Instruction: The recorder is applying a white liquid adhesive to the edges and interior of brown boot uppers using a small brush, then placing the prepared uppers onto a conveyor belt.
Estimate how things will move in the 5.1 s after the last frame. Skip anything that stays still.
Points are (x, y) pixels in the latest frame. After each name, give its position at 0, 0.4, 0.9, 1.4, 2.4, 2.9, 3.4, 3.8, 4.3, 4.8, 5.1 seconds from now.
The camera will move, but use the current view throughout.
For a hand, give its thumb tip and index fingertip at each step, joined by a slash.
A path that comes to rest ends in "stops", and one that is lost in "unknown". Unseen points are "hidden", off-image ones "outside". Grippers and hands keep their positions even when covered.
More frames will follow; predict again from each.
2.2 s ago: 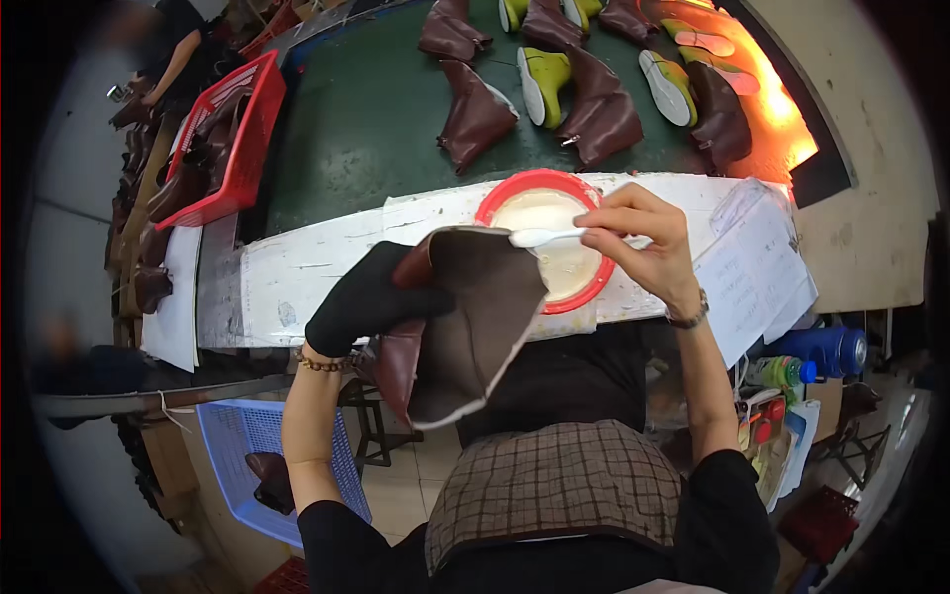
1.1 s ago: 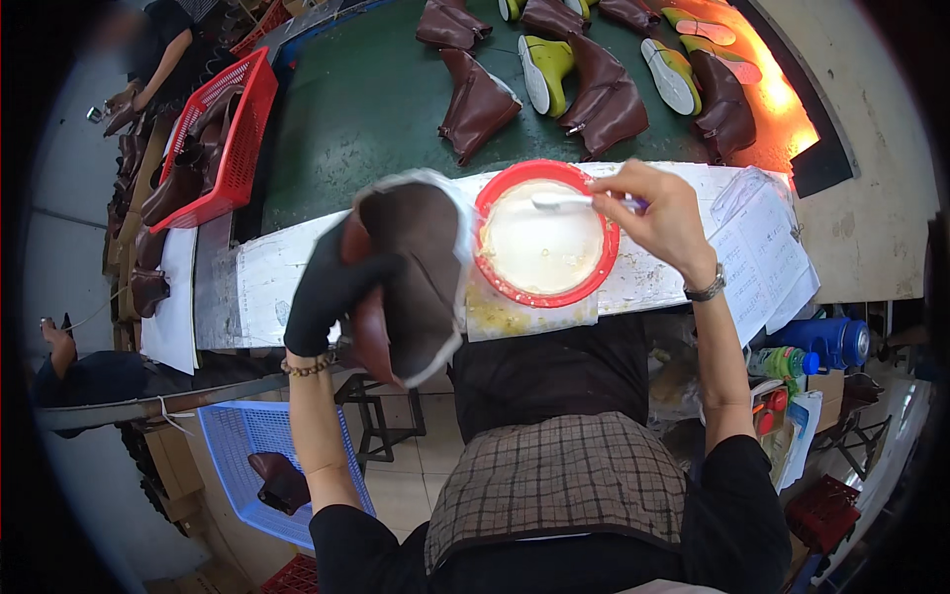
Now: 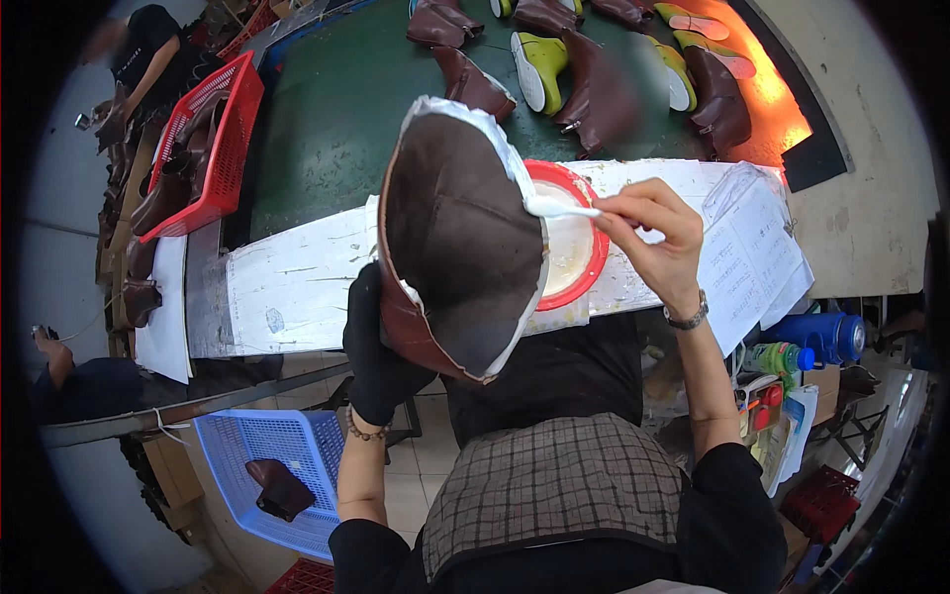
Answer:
small white brush: (582, 212) (578, 268) (578, 242) (554, 224) (495, 243) (640, 168) (639, 187) (644, 167) (650, 165) (644, 173) (652, 221)
brown boot upper: (460, 238) (440, 188) (433, 185) (426, 297) (516, 339) (362, 132) (358, 64) (370, 53) stops
brown boot upper: (281, 489) (281, 489) (281, 489) (281, 489) (281, 489) (281, 489) (281, 489) (281, 489) (233, 458) (279, 442) (279, 442)
left hand: (436, 325)/(377, 268) (458, 304)/(351, 256) (425, 268)/(366, 218) (389, 311)/(351, 242) (425, 335)/(430, 273) (342, 191)/(371, 167) (398, 92)/(395, 86) (235, 421)/(216, 433) (243, 485)/(239, 481) (204, 288)/(183, 289) (227, 206)/(200, 191)
right hand: (602, 220)/(603, 203) (599, 275)/(602, 256) (597, 251)/(597, 242) (578, 225)/(579, 213) (527, 230)/(523, 217) (645, 177)/(633, 178) (649, 199)/(643, 194) (646, 178)/(642, 174) (657, 178)/(646, 174) (655, 185)/(645, 193) (657, 208)/(652, 220)

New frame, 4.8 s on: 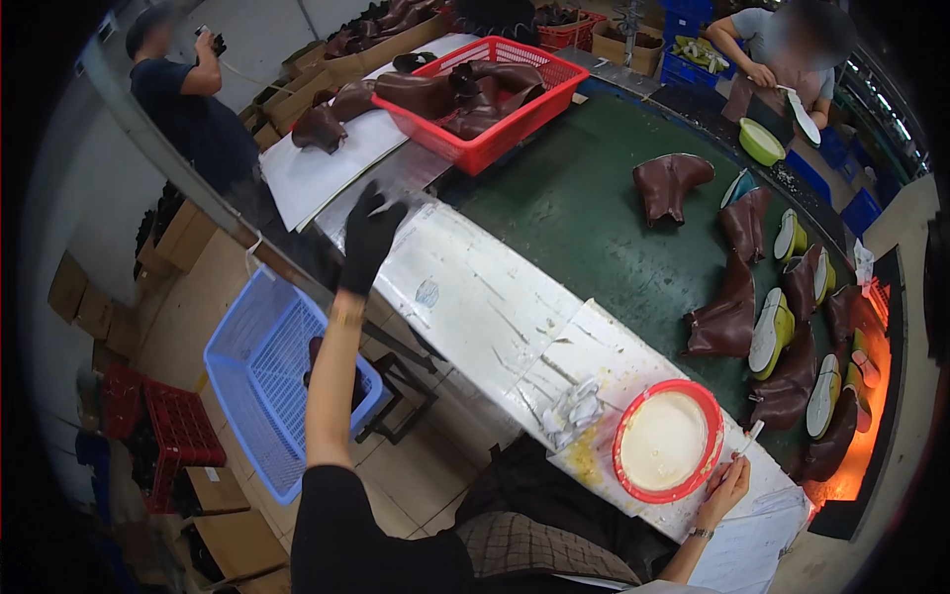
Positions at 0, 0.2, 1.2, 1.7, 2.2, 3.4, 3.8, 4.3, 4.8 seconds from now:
small white brush: (745, 445) (721, 482) (728, 465) (722, 458) (720, 450) (703, 472) (697, 462) (703, 467) (724, 449)
red plastic basket: (482, 101) (485, 103) (439, 157) (451, 167) stops
brown boot upper: hidden hidden hidden hidden (362, 89) (619, 458) (586, 351) (557, 326) (645, 414)
left hand: (400, 208)/(378, 184) (463, 162)/(454, 127) (375, 162)/(354, 148) (434, 185)/(429, 146) (321, 118)/(339, 90) (640, 428)/(643, 413) (594, 321)/(591, 283) (525, 381)/(529, 298) (566, 473)/(588, 382)
right hand: (744, 460)/(733, 459) (732, 477)/(722, 480) (737, 467)/(724, 480) (732, 460)/(724, 479) (731, 462)/(730, 456) (704, 480)/(716, 470) (702, 472)/(705, 467) (707, 477)/(712, 470) (723, 463)/(735, 455)

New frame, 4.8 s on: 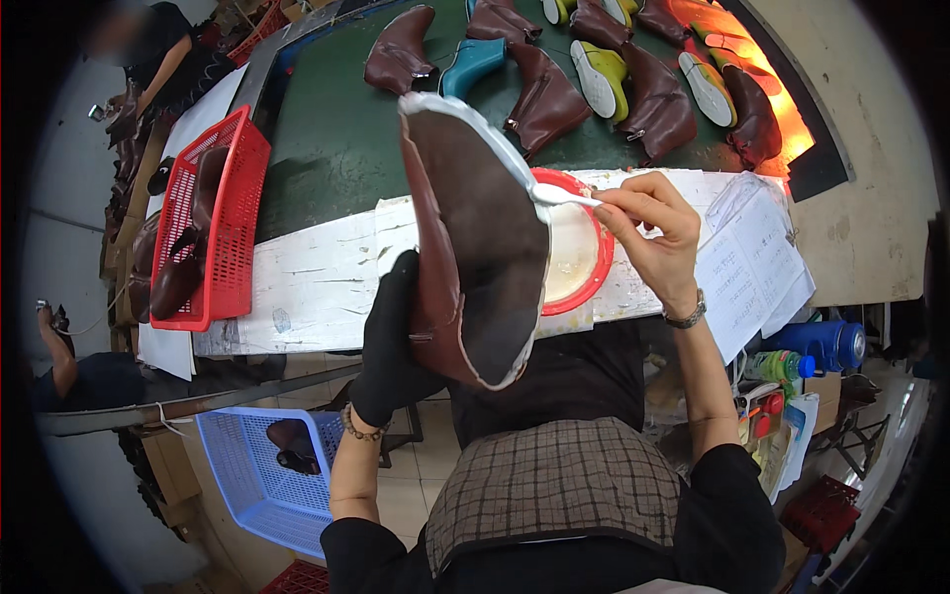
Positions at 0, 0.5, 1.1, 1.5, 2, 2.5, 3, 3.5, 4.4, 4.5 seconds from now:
small white brush: (585, 200) (572, 286) (590, 237) (580, 225) (558, 231) (563, 231) (633, 183) (660, 193) (654, 187) (627, 206)
brown boot upper: (475, 242) (372, 174) (421, 244) (441, 298) (518, 326) (488, 331) (406, 207) (412, 132) stops
brown boot upper: hidden hidden hidden hidden hidden hidden hidden hidden (174, 186) (232, 196)
left hand: (465, 351)/(405, 264) (394, 264)/(390, 236) (389, 330)/(371, 296) (409, 320)/(398, 286) (468, 316)/(465, 273) (439, 302)/(431, 263) (383, 277)/(367, 239) (405, 148)/(368, 119) (141, 216)/(130, 226) (196, 227)/(180, 236)
right hand: (601, 214)/(603, 196) (589, 290)/(593, 268) (602, 233)/(605, 229) (597, 232)/(598, 215) (582, 229)/(579, 211) (581, 238)/(580, 215) (639, 198)/(631, 187) (658, 206)/(651, 203) (659, 202)/(652, 198) (641, 213)/(637, 205)

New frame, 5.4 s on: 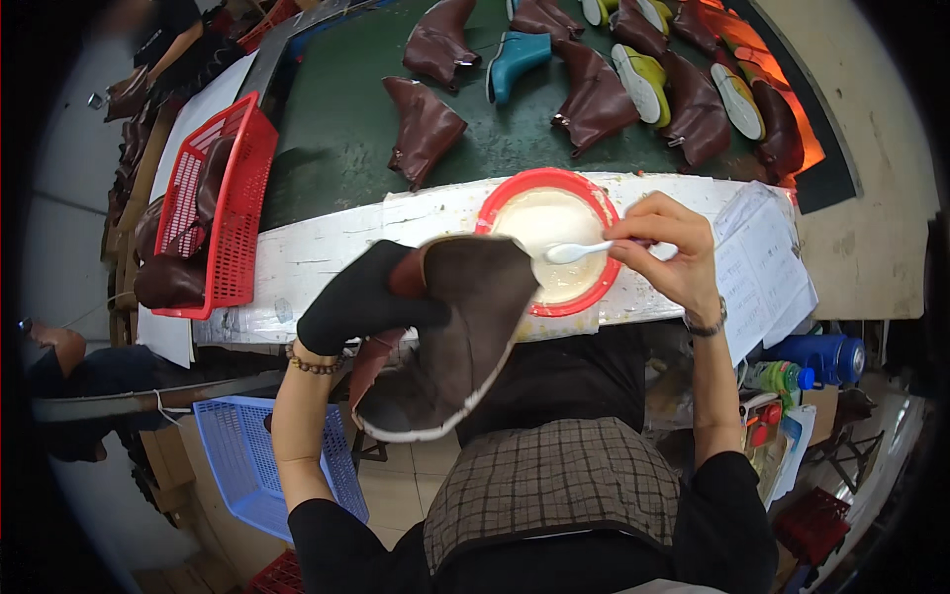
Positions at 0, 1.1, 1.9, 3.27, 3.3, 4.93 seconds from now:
small white brush: (597, 248) (595, 246) (578, 215) (585, 222) (579, 222) (653, 198)
brown boot upper: (448, 334) (395, 231) (475, 236) (435, 290) (435, 289) (342, 103)
left hand: (439, 310)/(430, 269) (397, 235)/(363, 203) (449, 318)/(401, 248) (396, 330)/(367, 267) (400, 331)/(372, 267) (360, 165)/(363, 157)
right hand: (611, 245)/(612, 230) (606, 245)/(611, 242) (594, 223)/(593, 210) (604, 226)/(606, 216) (598, 226)/(601, 214) (656, 213)/(647, 212)

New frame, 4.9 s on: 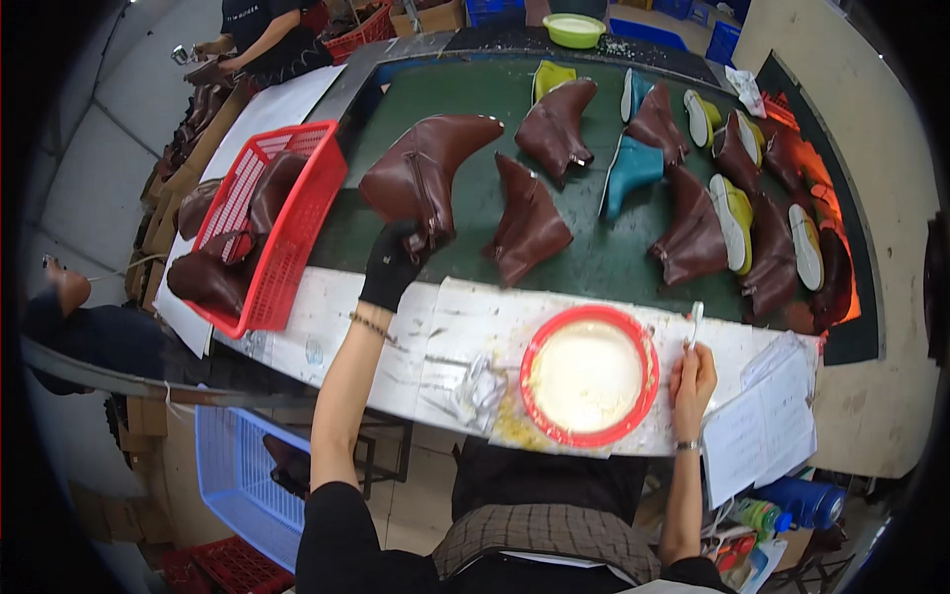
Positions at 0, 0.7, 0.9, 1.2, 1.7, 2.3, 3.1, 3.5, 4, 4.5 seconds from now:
brown boot upper: (525, 223) (532, 219) (539, 211) (587, 219) stops
brown boot upper: (420, 171) (481, 119) stops
left hand: (423, 236)/(427, 227) (523, 248)/(499, 185) (534, 264)/(524, 188) (563, 270)/(559, 206) (250, 460)/(230, 452) (246, 256)/(242, 250) (470, 530)/(483, 534) (481, 569)/(491, 562) (439, 529)/(448, 527) (282, 244)/(284, 239)
right hand: (692, 351)/(683, 347) (691, 353)/(685, 350) (692, 349)/(685, 347) (697, 339)/(690, 335) (701, 333)/(694, 327) (701, 336)/(692, 331) (703, 337)/(696, 333) (697, 340)/(689, 336) stops

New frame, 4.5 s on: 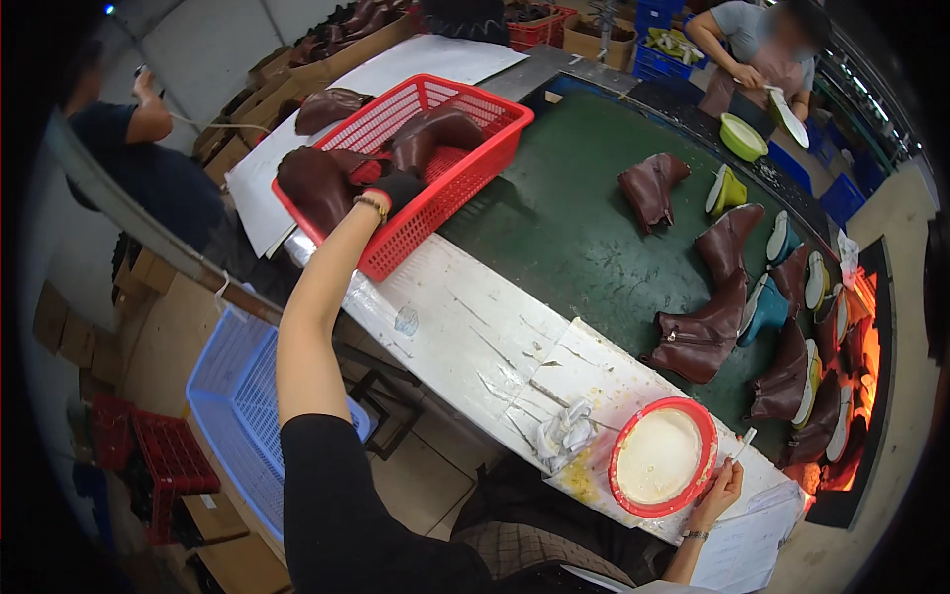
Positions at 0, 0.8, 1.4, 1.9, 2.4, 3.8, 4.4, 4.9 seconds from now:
small white brush: (738, 453) (749, 452) (708, 478) (704, 478) (689, 492) (673, 496) (697, 472) (698, 471)
brown boot upper: hidden (512, 288) (522, 344) (581, 466) (597, 480) (597, 469) (541, 348) (620, 430)
left hand: (419, 196)/(421, 192) (449, 297)/(455, 263) (544, 341)/(526, 280) (595, 450)/(586, 432) (618, 458)/(624, 423) (621, 435)/(626, 410) (513, 413)/(516, 326) (549, 473)/(568, 400)
right hand: (730, 461)/(725, 460) (741, 467)/(735, 458) (713, 489)/(719, 485) (709, 490)/(712, 487) (693, 499)/(705, 491) (684, 502)/(696, 494) (703, 483)/(707, 481) (702, 485)/(709, 477)

